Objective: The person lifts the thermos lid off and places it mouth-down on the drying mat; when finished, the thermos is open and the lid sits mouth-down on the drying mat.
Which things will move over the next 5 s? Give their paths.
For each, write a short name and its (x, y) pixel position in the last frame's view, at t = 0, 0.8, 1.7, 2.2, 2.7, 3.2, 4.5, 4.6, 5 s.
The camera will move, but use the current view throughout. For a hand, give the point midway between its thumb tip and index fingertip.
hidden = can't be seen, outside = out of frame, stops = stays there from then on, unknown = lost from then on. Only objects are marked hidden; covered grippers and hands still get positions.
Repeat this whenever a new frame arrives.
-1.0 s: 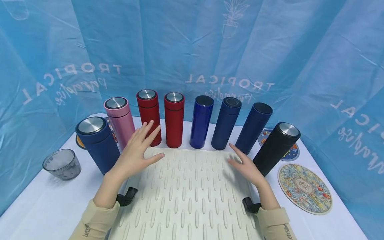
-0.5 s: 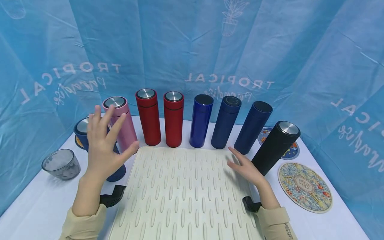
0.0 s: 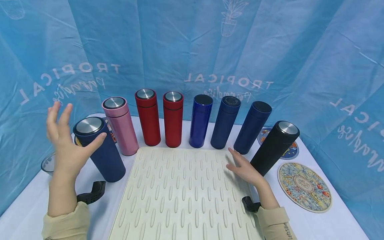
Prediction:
navy blue thermos body: (104, 156) (104, 156) (104, 156) (110, 151) (127, 142) (148, 135) (158, 150) (159, 150) (161, 153)
navy thermos lid with steel top: (91, 129) (91, 129) (91, 129) (99, 126) (125, 118) (164, 125) (199, 149) (199, 149) (202, 154)
left hand: (86, 119) (97, 138) (102, 145) (110, 142) (127, 133) (151, 134) (176, 149) (177, 150) (179, 155)

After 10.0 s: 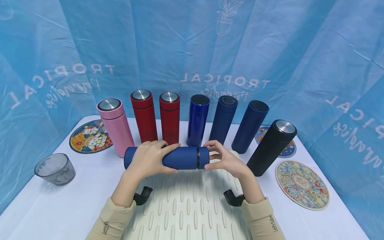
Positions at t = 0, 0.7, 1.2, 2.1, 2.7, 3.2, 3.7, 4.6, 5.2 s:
right hand: (200, 155) (202, 151) (200, 155) (202, 149) (200, 155) (203, 147) (201, 151) (199, 153) (202, 150)

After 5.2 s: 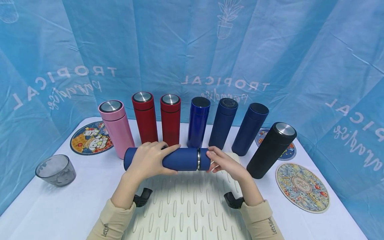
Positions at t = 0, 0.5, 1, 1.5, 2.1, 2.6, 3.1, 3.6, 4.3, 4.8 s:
navy blue thermos body: (162, 159) (162, 159) (161, 159) (163, 159) (162, 159) (162, 159) (162, 159) (161, 156) (147, 147) (123, 152)
navy thermos lid with steel top: (205, 159) (205, 159) (205, 159) (206, 160) (206, 159) (206, 159) (209, 159) (214, 155) stops
left hand: (175, 159) (175, 159) (175, 159) (176, 160) (175, 159) (175, 159) (175, 159) (172, 156) (147, 146) (120, 147)
right hand: (202, 152) (202, 153) (202, 148) (202, 153) (201, 156) (201, 158) (205, 158) (210, 155) stops

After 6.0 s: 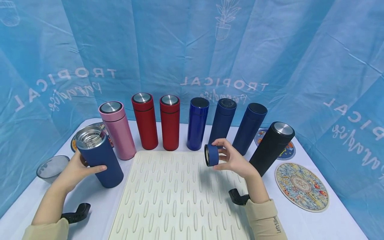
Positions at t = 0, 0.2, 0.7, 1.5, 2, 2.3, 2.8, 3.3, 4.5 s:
navy thermos lid with steel top: (211, 155) (211, 155) (210, 155) (177, 151) (159, 153) (151, 156) (145, 160) stops
right hand: (209, 155) (208, 155) (206, 155) (171, 149) (154, 149) (146, 153) (140, 158) (139, 161) (176, 147)

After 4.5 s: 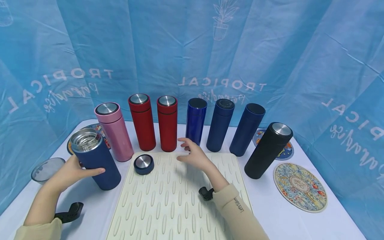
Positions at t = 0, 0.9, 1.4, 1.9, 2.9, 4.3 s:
left hand: (97, 154) (97, 154) (97, 154) (97, 154) (82, 137) (127, 114)
right hand: (173, 148) (202, 145) (213, 148) (220, 151) (221, 153) (221, 154)

